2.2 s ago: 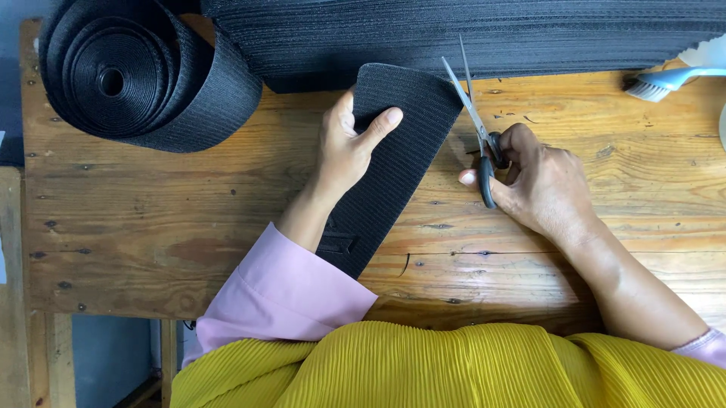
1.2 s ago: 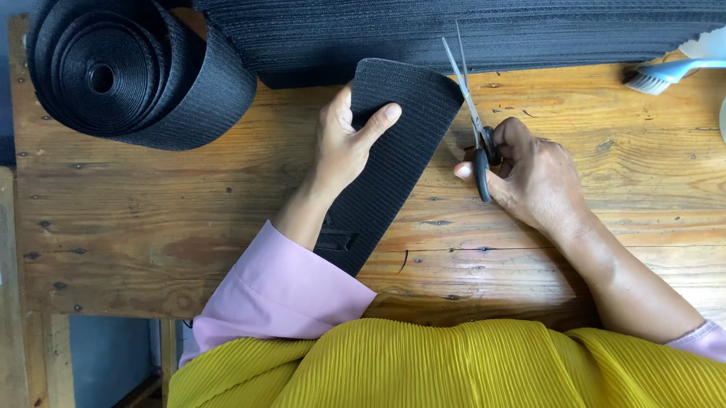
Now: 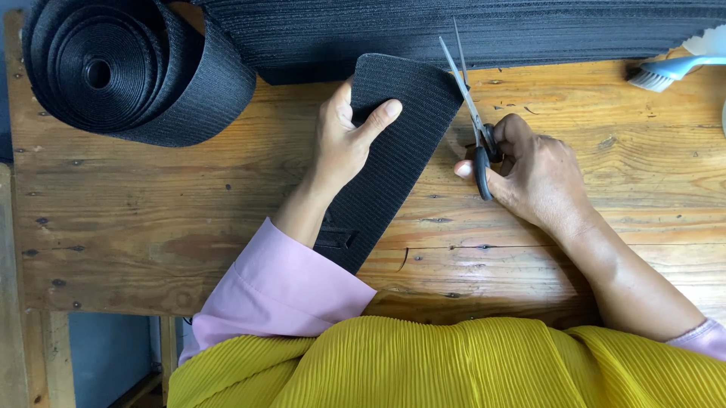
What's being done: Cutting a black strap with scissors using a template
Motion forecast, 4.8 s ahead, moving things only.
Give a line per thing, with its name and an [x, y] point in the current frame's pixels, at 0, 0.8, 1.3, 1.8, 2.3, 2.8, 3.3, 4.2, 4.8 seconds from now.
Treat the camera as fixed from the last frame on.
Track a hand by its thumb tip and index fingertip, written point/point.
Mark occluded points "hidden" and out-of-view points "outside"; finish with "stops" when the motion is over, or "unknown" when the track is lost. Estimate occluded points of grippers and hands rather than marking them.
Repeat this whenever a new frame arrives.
black-handled scissors: [478, 121] [478, 121] [478, 120] [479, 120] [477, 119] [514, 106] [501, 121] [479, 129] [478, 127]
right hand: [465, 166]/[498, 148] [461, 168]/[501, 147] [460, 167]/[502, 148] [462, 167]/[503, 147] [461, 165]/[503, 148] [488, 148]/[516, 138] [480, 166]/[510, 151] [463, 175]/[505, 156] [463, 174]/[505, 154]

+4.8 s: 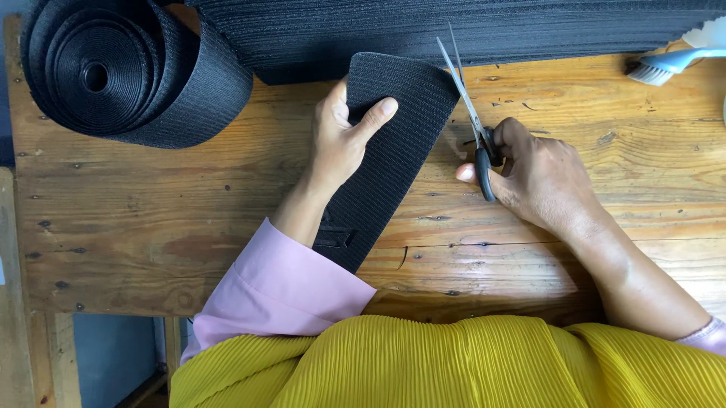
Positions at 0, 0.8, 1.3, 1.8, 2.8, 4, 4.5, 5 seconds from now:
black-handled scissors: [476, 125] [475, 119] [473, 119] [473, 120] [493, 116] [493, 130] stops
right hand: [461, 171]/[504, 151] [457, 169]/[504, 146] [454, 169]/[500, 145] [457, 170]/[501, 147] [471, 162]/[511, 151] [498, 184]/[503, 171] [484, 181]/[519, 161] [484, 176]/[526, 158]

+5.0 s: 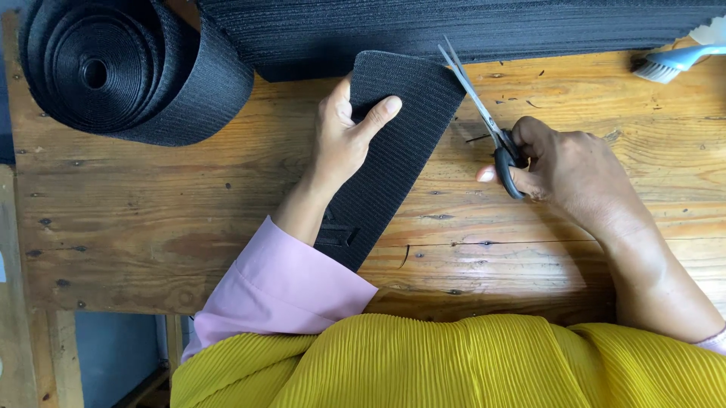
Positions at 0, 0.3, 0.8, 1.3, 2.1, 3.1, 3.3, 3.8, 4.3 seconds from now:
black-handled scissors: [491, 125] [491, 124] [490, 124] [489, 122] [489, 121] [487, 120] [486, 119] [486, 119] [526, 104]
right hand: [486, 174]/[529, 156] [483, 176]/[530, 155] [482, 176]/[527, 154] [477, 178]/[524, 144] [477, 174]/[522, 149] [471, 172]/[518, 145] [470, 171]/[518, 142] [471, 171]/[518, 143] [501, 148]/[534, 145]

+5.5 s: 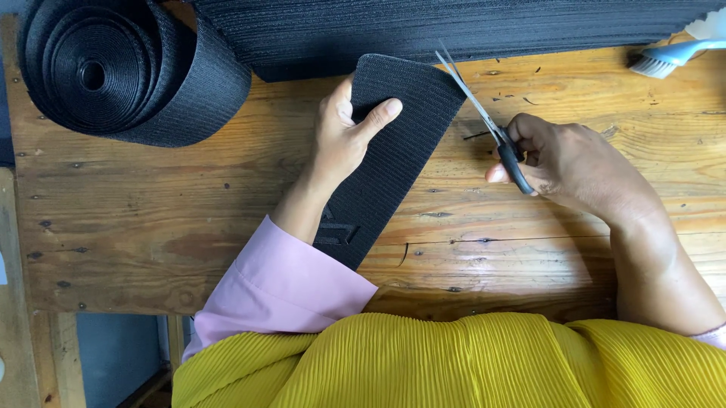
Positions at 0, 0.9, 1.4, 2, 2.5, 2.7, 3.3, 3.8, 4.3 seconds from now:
black-handled scissors: [492, 127] [486, 122] [486, 120] [485, 121] [484, 118] [483, 118] [520, 101] [494, 123] [490, 122]
right hand: [490, 178]/[514, 161] [480, 177]/[515, 151] [480, 173]/[523, 145] [474, 175]/[517, 143] [472, 172]/[517, 143] [472, 170]/[517, 144] [503, 153]/[535, 146] [489, 176]/[523, 150] [482, 178]/[516, 155]

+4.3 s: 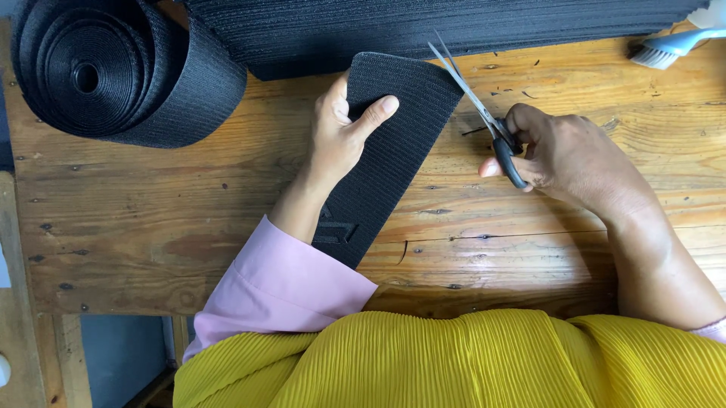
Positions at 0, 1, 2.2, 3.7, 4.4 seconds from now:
black-handled scissors: [488, 117] [513, 106] [485, 116] stops
right hand: [480, 174]/[515, 150] [516, 154]/[526, 147] [478, 172]/[518, 136] [478, 177]/[518, 135] [478, 172]/[516, 143]

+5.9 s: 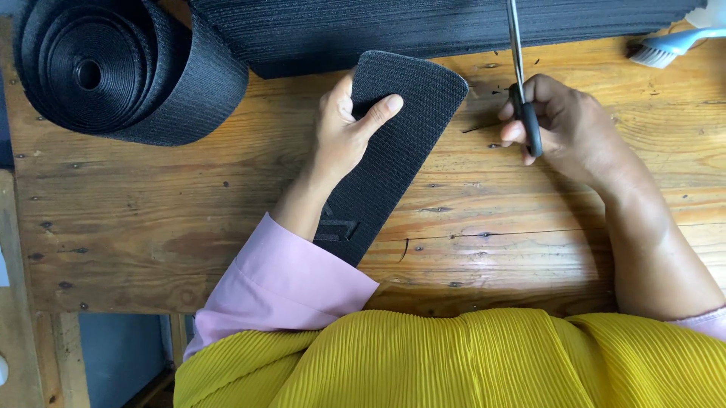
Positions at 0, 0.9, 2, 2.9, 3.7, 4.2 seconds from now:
black-handled scissors: [518, 70] [491, 119] [536, 66] [562, 83] stops
black strap piece with template: [386, 159] [384, 159] [385, 161] [393, 204] [410, 165] [412, 158]
left hand: [398, 97]/[392, 76] [395, 98]/[390, 77] [398, 99]/[391, 78] [431, 135]/[422, 107] [316, 209]/[318, 181] [285, 166]/[289, 148]
right hand: [497, 133]/[511, 117] [488, 170]/[495, 156] [556, 92]/[593, 62] [452, 132]/[465, 141] [613, 59]/[619, 79] [599, 154]/[597, 141]

